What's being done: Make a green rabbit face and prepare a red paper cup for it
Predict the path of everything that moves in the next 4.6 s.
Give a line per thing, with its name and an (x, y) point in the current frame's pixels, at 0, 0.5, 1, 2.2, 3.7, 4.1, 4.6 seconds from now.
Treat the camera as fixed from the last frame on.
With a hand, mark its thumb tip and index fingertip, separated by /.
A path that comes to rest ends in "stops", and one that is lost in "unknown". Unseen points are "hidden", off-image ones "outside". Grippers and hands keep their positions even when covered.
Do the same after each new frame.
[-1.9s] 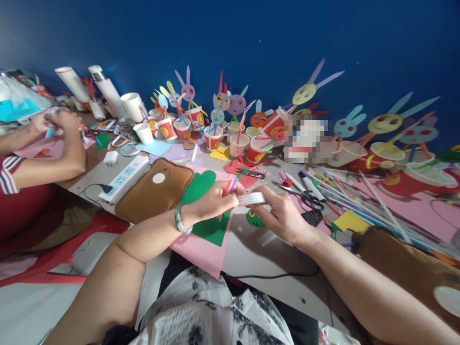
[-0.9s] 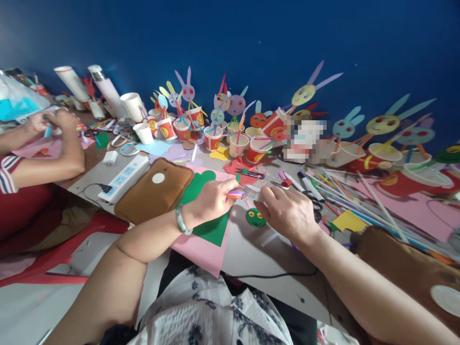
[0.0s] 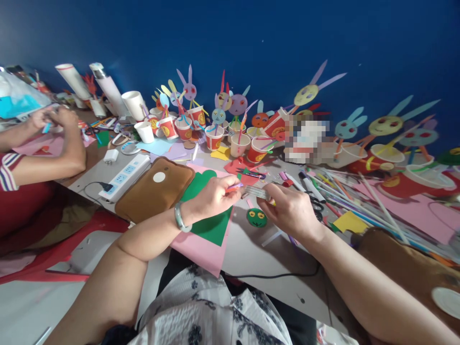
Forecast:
bundle of colored straws: (234, 188) (236, 192) (234, 190) (233, 188) (213, 178) (218, 184) (219, 185)
left hand: (243, 190)/(233, 196) (237, 192)/(236, 197) (237, 192)/(232, 195) (237, 190)/(227, 193) (231, 163)/(221, 175) (238, 169)/(225, 180) (244, 174)/(234, 184)
right hand: (262, 196)/(266, 200) (261, 196)/(266, 203) (256, 200)/(260, 204) (258, 199)/(258, 202) (253, 193)/(260, 188) (239, 200)/(243, 183) (238, 190)/(243, 189)

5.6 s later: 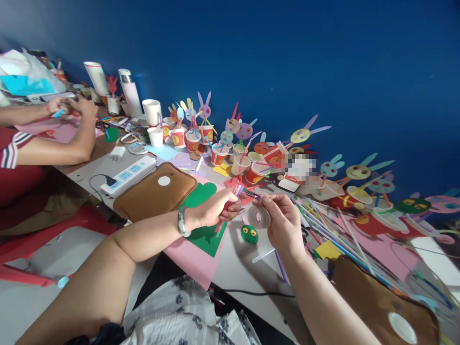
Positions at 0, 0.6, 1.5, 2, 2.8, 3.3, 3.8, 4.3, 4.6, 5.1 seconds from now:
roll of clear tape: (259, 217) (267, 223) (252, 212) stops
bundle of colored straws: (230, 205) (231, 211) (229, 210) (231, 215) (233, 221) (231, 220) (230, 216) stops
left hand: (242, 200)/(236, 201) (249, 198)/(241, 204) (247, 194)/(240, 202) (249, 198)/(245, 206) (251, 203)/(252, 206) (251, 204)/(250, 208) (251, 202)/(246, 208) (250, 203)/(248, 208) (249, 203)/(247, 209) (249, 202)/(252, 204)
right hand: (266, 196)/(267, 200) (265, 197)/(267, 203) (250, 212)/(251, 217) (250, 212)/(252, 216) (251, 213)/(253, 214) (252, 212)/(255, 213) stops

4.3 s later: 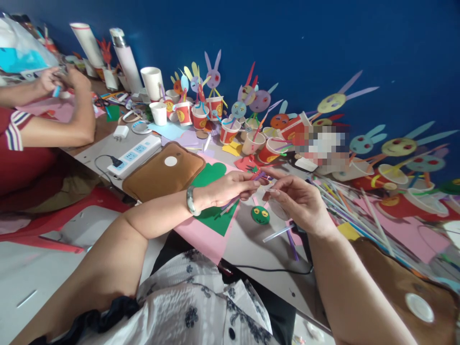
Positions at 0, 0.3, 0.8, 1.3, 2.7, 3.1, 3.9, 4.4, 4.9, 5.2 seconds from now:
bundle of colored straws: (241, 196) (240, 196) (242, 196) (242, 197) (240, 204) (236, 212) hidden hidden hidden hidden
left hand: (266, 184)/(263, 188) (266, 183)/(262, 190) (266, 182)/(269, 185) (263, 182)/(265, 188) (265, 188)/(263, 197) (267, 194)/(265, 204) (262, 197)/(263, 207) (264, 197)/(265, 206) stops
right hand: (270, 190)/(272, 193) (271, 190)/(273, 193) (271, 190)/(273, 193) (272, 192)/(275, 194) (270, 187)/(273, 195) (264, 191)/(272, 201) (260, 191)/(272, 203) (260, 190)/(272, 201) stops

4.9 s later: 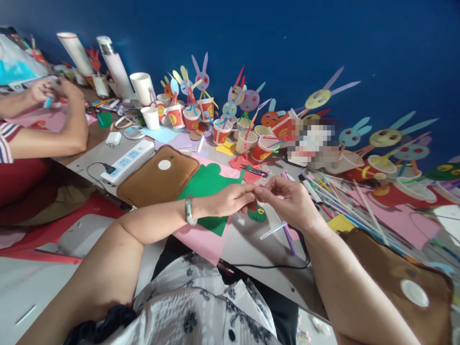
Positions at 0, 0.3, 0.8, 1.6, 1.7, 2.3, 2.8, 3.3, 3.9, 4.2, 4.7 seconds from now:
roll of clear tape: hidden hidden (264, 193) (264, 193) (264, 194) (266, 221) (264, 227) (263, 232) (266, 223) (269, 210) (265, 208)
bundle of colored straws: hidden hidden hidden (248, 196) (248, 196) (247, 204) (244, 214) (237, 222) (239, 212) (242, 199) (236, 201)
left hand: (260, 194)/(258, 203) (259, 194)/(257, 202) (263, 185)/(248, 203) (260, 180)/(251, 199) (260, 180)/(253, 200) (262, 193)/(251, 211) (259, 209)/(244, 222) (252, 217)/(239, 229) (259, 207)/(249, 219) (264, 187)/(257, 190) (265, 201)/(258, 188)
right hand: (253, 187)/(265, 197) (254, 187)/(264, 196) (256, 183)/(261, 196) (257, 191)/(261, 193) (259, 192)/(260, 192) (258, 200)/(257, 194) (258, 211)/(256, 205) (256, 218)/(245, 215) (258, 211)/(253, 208) (258, 192)/(258, 192) (256, 190)/(256, 192)

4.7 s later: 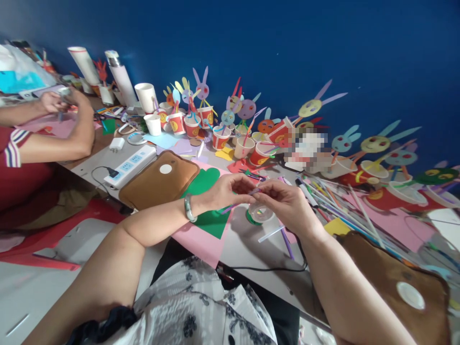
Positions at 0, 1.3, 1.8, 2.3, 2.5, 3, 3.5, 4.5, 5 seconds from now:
roll of clear tape: (262, 210) (252, 195) (251, 191) (264, 191) (267, 193) (272, 188) (274, 190) (264, 195) (266, 193)
bundle of colored straws: (234, 203) (245, 176) (242, 173) (234, 189) (232, 194) (233, 197) (235, 196) (232, 200) (233, 200)
left hand: (261, 203)/(255, 191) (254, 179)/(247, 179) (250, 173)/(242, 176) (252, 174)/(244, 178) (254, 176)/(245, 182) (254, 176)/(246, 184) (254, 177)/(250, 185) (250, 188)/(247, 182) (256, 179)/(247, 190)
right hand: (253, 192)/(253, 194) (248, 192)/(258, 186) (244, 195)/(248, 195) (259, 191)/(259, 191) (254, 189)/(264, 196) (258, 185)/(261, 177) (258, 186)/(258, 185) (249, 193)/(246, 189) (252, 189)/(252, 189)

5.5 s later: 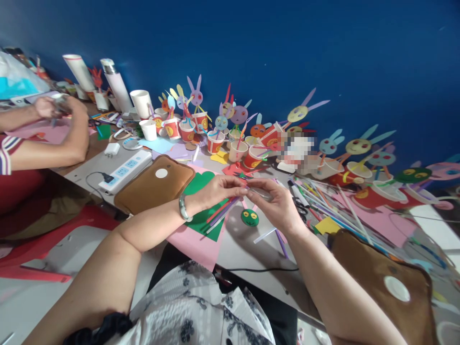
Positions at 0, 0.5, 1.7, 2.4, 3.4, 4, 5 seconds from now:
roll of clear tape: (259, 193) (253, 193) (238, 208) (240, 204) (241, 197) (244, 190) (255, 200)
bundle of colored straws: (222, 212) (220, 211) (213, 214) (216, 211) (219, 208) (227, 208) (229, 221)
black-handled scissors: (297, 206) (297, 206) (297, 206) (298, 205) (295, 231) (292, 211) (274, 202)
left hand: (252, 191)/(246, 193) (249, 192)/(242, 196) (238, 193)/(235, 199) (239, 189)/(233, 194) (238, 184)/(228, 187) (239, 179)/(233, 187) (246, 190)/(251, 192)
right hand: (245, 190)/(246, 185) (242, 194)/(241, 183) (321, 225)/(318, 226) (303, 202)/(304, 203) (301, 239)/(309, 239) (271, 212)/(275, 215) (271, 213)/(263, 207)

